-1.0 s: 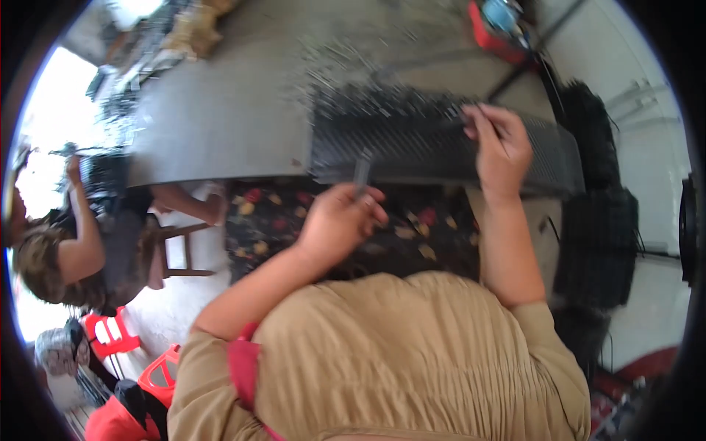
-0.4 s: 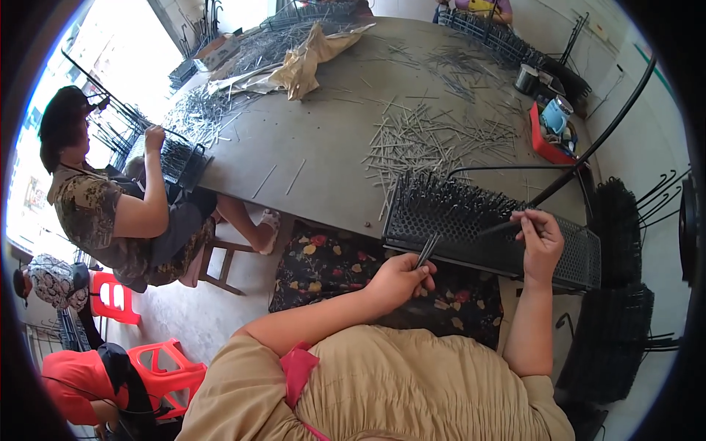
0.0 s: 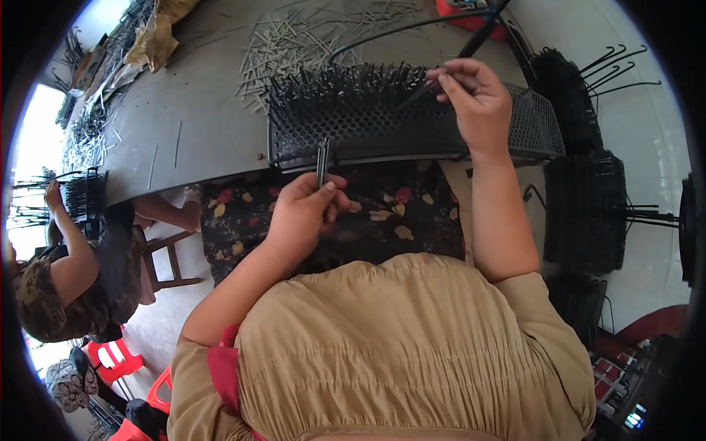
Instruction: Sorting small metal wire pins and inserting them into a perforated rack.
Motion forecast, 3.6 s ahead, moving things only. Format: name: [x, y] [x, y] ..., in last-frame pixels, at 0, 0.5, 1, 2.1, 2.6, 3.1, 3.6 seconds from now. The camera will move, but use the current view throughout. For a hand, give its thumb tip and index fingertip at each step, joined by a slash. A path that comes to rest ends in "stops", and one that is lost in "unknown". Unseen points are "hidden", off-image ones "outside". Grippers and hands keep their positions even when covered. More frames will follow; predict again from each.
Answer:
bunch of metal wire pins: [322, 163] [325, 165] [328, 165] [337, 155] [337, 155] [343, 160] [342, 161]
metal wire pin: hidden hidden hidden [350, 151] [420, 100] [405, 93] hidden
left hand: [331, 182]/[341, 183] [335, 182]/[344, 183] [336, 182]/[344, 184] [342, 172]/[353, 174] [343, 175]/[355, 176] stops
right hand: [444, 75]/[445, 64] [440, 74]/[441, 67] [438, 75]/[434, 68] [380, 167]/[380, 141] [450, 90]/[452, 77] [425, 82]/[424, 72] [397, 87]/[388, 77]

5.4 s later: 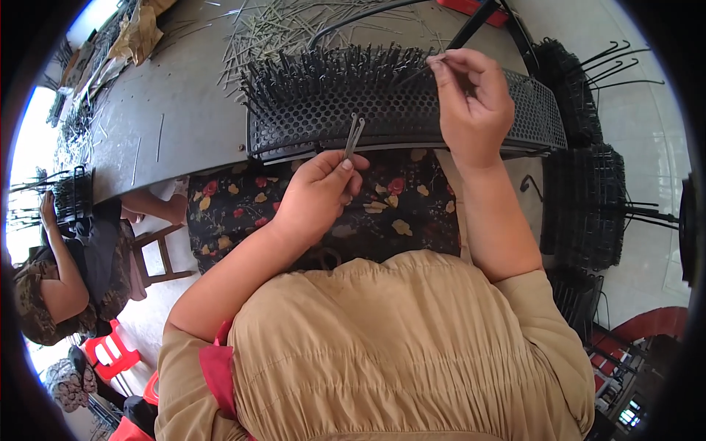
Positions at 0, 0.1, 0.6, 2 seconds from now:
bunch of metal wire pins: [353, 139] [355, 139] [356, 137] [375, 155]
left hand: [350, 162]/[366, 166] [351, 163]/[366, 167] [351, 162]/[368, 166] [367, 174]/[384, 177]
right hand: [439, 65]/[447, 58] [433, 65]/[441, 58] [404, 95]/[407, 87] [443, 69]/[454, 57]

